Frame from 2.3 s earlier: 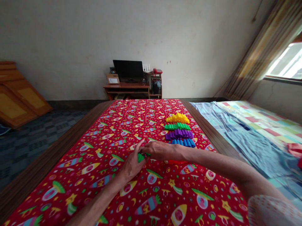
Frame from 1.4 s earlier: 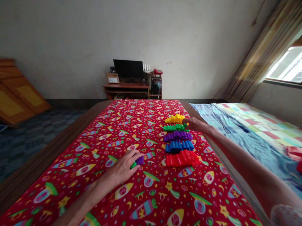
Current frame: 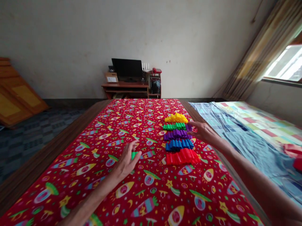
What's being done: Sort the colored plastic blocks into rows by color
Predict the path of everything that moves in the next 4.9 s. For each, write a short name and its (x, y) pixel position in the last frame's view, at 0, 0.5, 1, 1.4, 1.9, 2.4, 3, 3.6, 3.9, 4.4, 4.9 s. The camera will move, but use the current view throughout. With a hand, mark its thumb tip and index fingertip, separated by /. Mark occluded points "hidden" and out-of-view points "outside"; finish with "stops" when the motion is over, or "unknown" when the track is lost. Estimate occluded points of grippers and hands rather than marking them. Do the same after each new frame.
green plastic block: (134, 155) (134, 158) (142, 150) (146, 153) (156, 134) hidden hidden hidden hidden hidden hidden
left hand: (139, 152)/(139, 143) (134, 162)/(139, 150) (142, 151)/(138, 141) (146, 156)/(142, 145) (141, 154)/(141, 142) (136, 152)/(138, 148) stops
right hand: (188, 133)/(185, 127) (188, 136)/(186, 131) (151, 156)/(150, 148) (147, 160)/(139, 153) (157, 138)/(150, 135) (174, 127)/(166, 122) (162, 142)/(157, 142) outside/(129, 224) stops

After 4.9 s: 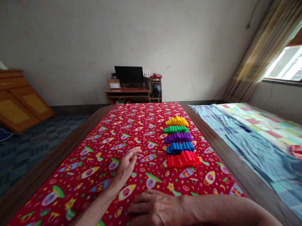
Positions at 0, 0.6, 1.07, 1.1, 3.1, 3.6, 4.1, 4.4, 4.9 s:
bunch of yellow blocks: (177, 122) (177, 122) (177, 122) (177, 122) (177, 122) (177, 122) (173, 121) (169, 121) (144, 128)
bunch of green blocks: (176, 129) (176, 129) (176, 129) (176, 129) (176, 129) (176, 129) (172, 127) (171, 128) (144, 137)
bunch of purple blocks: (179, 137) (179, 137) (179, 137) (179, 137) (179, 137) (179, 137) (179, 137) (177, 137) (147, 145)
bunch of blue blocks: (180, 148) (180, 148) (180, 148) (180, 148) (180, 148) (180, 148) (180, 148) (181, 147) (150, 154)
bunch of red blocks: (184, 159) (184, 159) (184, 159) (184, 159) (184, 159) (184, 159) (184, 159) (183, 159) (150, 165)
left hand: (138, 155)/(140, 153) (138, 155)/(140, 153) (138, 155)/(140, 153) (138, 155)/(140, 153) (127, 153)/(133, 150) (127, 153)/(133, 150) (127, 153)/(133, 150) (127, 153)/(133, 150) (123, 146)/(124, 138)

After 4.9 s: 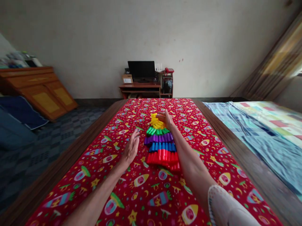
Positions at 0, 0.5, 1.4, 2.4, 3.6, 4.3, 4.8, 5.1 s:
bunch of yellow blocks: (157, 122) (151, 125) (152, 124) (147, 124) hidden hidden hidden hidden
bunch of green blocks: (158, 131) (155, 134) (149, 133) (152, 133) hidden hidden hidden hidden
bunch of purple blocks: (159, 139) (159, 141) (147, 141) (148, 143) hidden hidden hidden hidden
bunch of blue blocks: (162, 148) (160, 149) (156, 152) (139, 142) hidden hidden hidden hidden
pile of multicolored blocks: hidden hidden hidden hidden (140, 146) (133, 151) (126, 167) (126, 163)
left hand: (137, 138)/(138, 130) (174, 178)/(179, 166) (127, 134)/(128, 129) (129, 138)/(126, 129) (136, 164)/(140, 156) (117, 128)/(117, 126) (135, 125)/(139, 121) (122, 208)/(129, 173)
right hand: (167, 107)/(156, 113) (170, 118)/(166, 123) (158, 157)/(152, 146) (143, 120)/(144, 120) (166, 173)/(157, 163) (156, 125)/(154, 125) unknown

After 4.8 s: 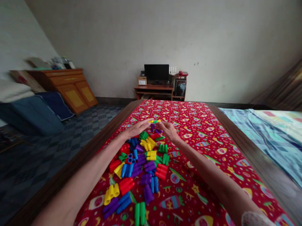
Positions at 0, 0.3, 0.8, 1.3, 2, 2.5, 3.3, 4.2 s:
pile of multicolored blocks: (140, 163) (140, 160) (140, 156) (140, 155) (143, 151) stops
left hand: (151, 125)/(154, 121) (136, 201)/(144, 169) (139, 170)/(145, 155) (111, 177)/(107, 154) (128, 150)/(124, 137) (140, 141)/(139, 131) (134, 140)/(136, 132) (130, 139)/(131, 133)

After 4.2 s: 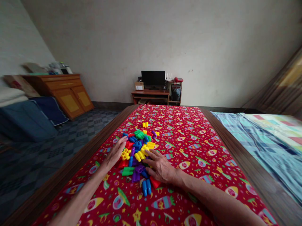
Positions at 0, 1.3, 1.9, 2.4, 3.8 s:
pile of multicolored blocks: (138, 156) (145, 161) (145, 159) (145, 156) (137, 160)
left hand: (125, 143)/(127, 137) (148, 179)/(156, 160) (133, 159)/(138, 146) unknown
right hand: (146, 171)/(142, 163) (158, 152)/(153, 145) (151, 162)/(145, 151) (165, 140)/(159, 135) (155, 156)/(150, 146)

